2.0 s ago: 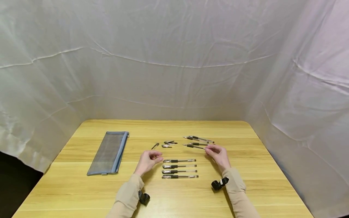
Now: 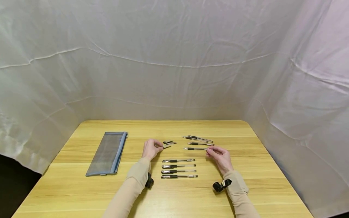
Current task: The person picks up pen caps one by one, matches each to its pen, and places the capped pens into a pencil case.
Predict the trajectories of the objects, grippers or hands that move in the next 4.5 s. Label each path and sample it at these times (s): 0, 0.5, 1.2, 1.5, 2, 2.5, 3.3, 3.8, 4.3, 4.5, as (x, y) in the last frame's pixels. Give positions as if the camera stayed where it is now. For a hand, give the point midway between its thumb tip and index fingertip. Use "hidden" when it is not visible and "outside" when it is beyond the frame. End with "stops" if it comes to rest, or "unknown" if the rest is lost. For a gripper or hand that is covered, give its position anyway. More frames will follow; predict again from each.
black gel pen: (197, 149) (197, 149) (196, 148) (196, 148) (196, 148) (193, 148) (189, 147) (187, 148) stops
right hand: (208, 149) (208, 149) (207, 149) (207, 148) (206, 148) (204, 147) (199, 147) (197, 147) stops

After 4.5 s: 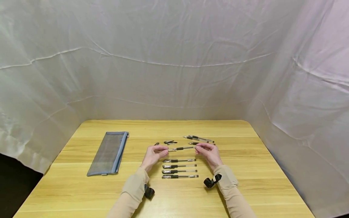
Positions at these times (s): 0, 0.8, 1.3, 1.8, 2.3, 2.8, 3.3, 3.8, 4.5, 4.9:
black gel pen: (186, 148) (184, 148) (183, 149) (183, 149) (183, 148) (182, 148) (181, 147) (180, 148) (181, 152) (181, 155)
right hand: (197, 147) (196, 148) (196, 149) (196, 149) (195, 148) (195, 148) (193, 147) (194, 146) (195, 152) (195, 154)

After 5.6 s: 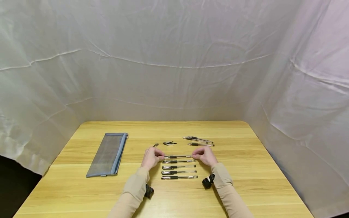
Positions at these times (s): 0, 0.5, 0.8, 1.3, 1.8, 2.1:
right hand: (193, 156) (193, 156) (194, 156) (194, 156) (199, 150) (205, 145)

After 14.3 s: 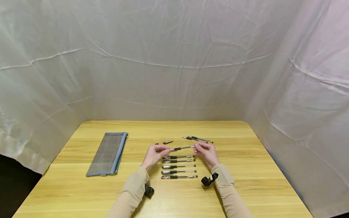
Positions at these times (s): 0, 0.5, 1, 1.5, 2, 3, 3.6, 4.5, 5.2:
right hand: (195, 145) (195, 146) (195, 145) (194, 146) (195, 144) (194, 146) (195, 148) (194, 151) (194, 152)

